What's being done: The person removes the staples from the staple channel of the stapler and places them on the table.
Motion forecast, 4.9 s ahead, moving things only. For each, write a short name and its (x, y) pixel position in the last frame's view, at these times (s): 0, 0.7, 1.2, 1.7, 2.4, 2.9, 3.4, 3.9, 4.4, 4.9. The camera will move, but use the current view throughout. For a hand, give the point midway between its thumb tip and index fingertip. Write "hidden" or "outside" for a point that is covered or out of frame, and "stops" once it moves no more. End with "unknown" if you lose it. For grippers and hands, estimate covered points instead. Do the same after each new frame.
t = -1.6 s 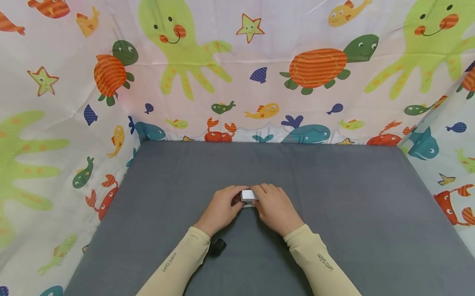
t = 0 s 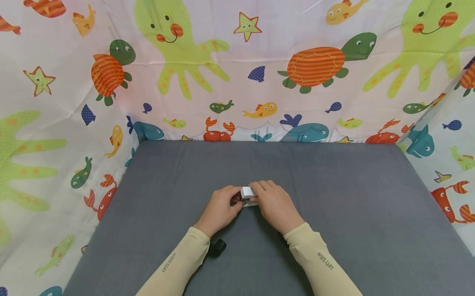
white stapler: (249, 195) (250, 195) (250, 196) (251, 195) (253, 195) (254, 195) (257, 196) (258, 196) stops
right hand: (252, 192) (251, 189) (249, 190) (252, 188) (254, 187) (257, 185) (259, 184) (261, 184) (263, 183) (266, 182)

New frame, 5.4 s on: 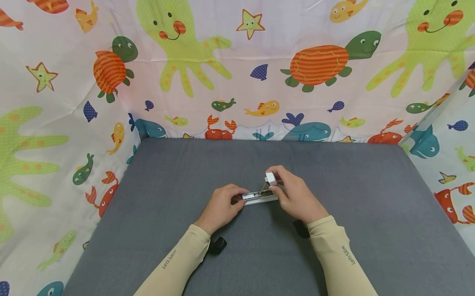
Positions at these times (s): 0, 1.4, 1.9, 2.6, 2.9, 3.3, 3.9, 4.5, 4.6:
white stapler: (264, 193) (268, 194) (270, 194) (272, 194) (273, 193) stops
right hand: (270, 180) (279, 179) (284, 178) (289, 179) (289, 178) (293, 177) (294, 178) (299, 178) (300, 179)

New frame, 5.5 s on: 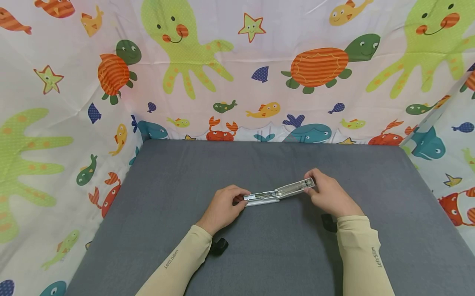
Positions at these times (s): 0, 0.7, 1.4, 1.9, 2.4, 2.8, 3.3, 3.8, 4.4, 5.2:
right hand: (305, 185) (297, 177) (257, 195) stops

